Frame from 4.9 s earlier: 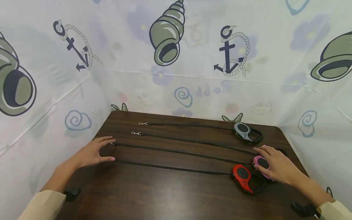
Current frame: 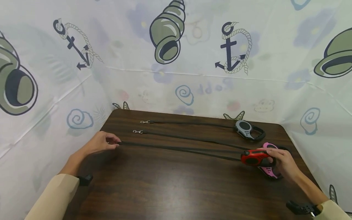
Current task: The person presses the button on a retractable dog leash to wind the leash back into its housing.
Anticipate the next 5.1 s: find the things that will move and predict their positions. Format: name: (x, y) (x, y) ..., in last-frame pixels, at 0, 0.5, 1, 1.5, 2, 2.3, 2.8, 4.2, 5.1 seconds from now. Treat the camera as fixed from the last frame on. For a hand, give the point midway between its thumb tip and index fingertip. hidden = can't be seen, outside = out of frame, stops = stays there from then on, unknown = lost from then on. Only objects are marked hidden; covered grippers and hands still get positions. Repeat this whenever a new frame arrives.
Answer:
red retractable dog leash: (257, 158) (260, 154) (260, 154) (254, 156) (250, 152) (247, 151) (242, 148) (225, 147) (215, 146)
left hand: (115, 145) (119, 139) (119, 137) (121, 136) (129, 136) (132, 135) (138, 136) (155, 138) (165, 139)
right hand: (257, 150) (260, 147) (260, 146) (251, 151) (247, 147) (245, 146) (240, 142) (223, 142) (213, 141)

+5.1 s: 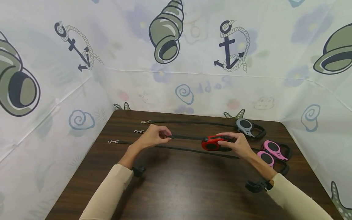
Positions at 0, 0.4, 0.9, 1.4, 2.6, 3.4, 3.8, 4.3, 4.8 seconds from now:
red retractable dog leash: (216, 144) (210, 144) (204, 145) (202, 145) (207, 157) (209, 163) stops
left hand: (166, 138) (171, 140) (177, 141) (181, 142) (188, 153) (189, 157) (190, 158) (189, 157) (184, 152)
right hand: (213, 139) (208, 139) (202, 140) (200, 140) (205, 148) (207, 156) (208, 157) (209, 156) (217, 156)

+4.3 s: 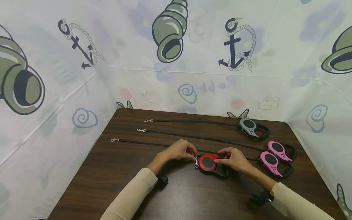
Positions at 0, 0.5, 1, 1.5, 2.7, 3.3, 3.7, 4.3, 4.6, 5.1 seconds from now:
left hand: (192, 157) (187, 152) (173, 148) (158, 143) (125, 139) (119, 141) stops
right hand: (212, 157) (220, 156) (230, 157) (239, 158) (267, 164) (269, 168) stops

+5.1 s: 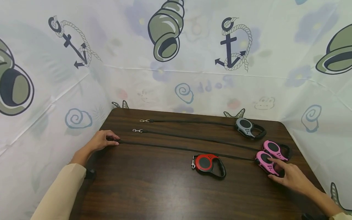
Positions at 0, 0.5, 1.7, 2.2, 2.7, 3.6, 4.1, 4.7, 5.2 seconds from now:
pink retractable dog leash: (268, 164) (271, 161) (273, 155) (276, 154) (277, 153) (276, 152) (275, 150) (270, 147) (265, 147)
left hand: (115, 141) (114, 142) (110, 141) (110, 137) (107, 135) (105, 134) (108, 132) (112, 132) (115, 132)
right hand: (263, 168) (264, 165) (270, 149) unknown

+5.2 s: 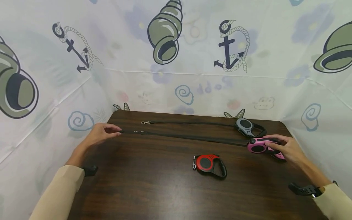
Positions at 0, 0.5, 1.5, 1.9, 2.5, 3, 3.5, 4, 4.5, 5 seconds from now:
pink retractable dog leash: (262, 145) (259, 146) (251, 145) (247, 144) (243, 144) (239, 144) (237, 144) (232, 144) (228, 143) (224, 143)
left hand: (117, 133) (121, 132) (128, 131) (133, 130) (139, 131) (145, 132) (150, 133) (155, 134) (160, 135) (164, 135)
right hand: (260, 141) (256, 140) (250, 140) (246, 139) (241, 139) (238, 139) (234, 139) (230, 139) (226, 138) (222, 139)

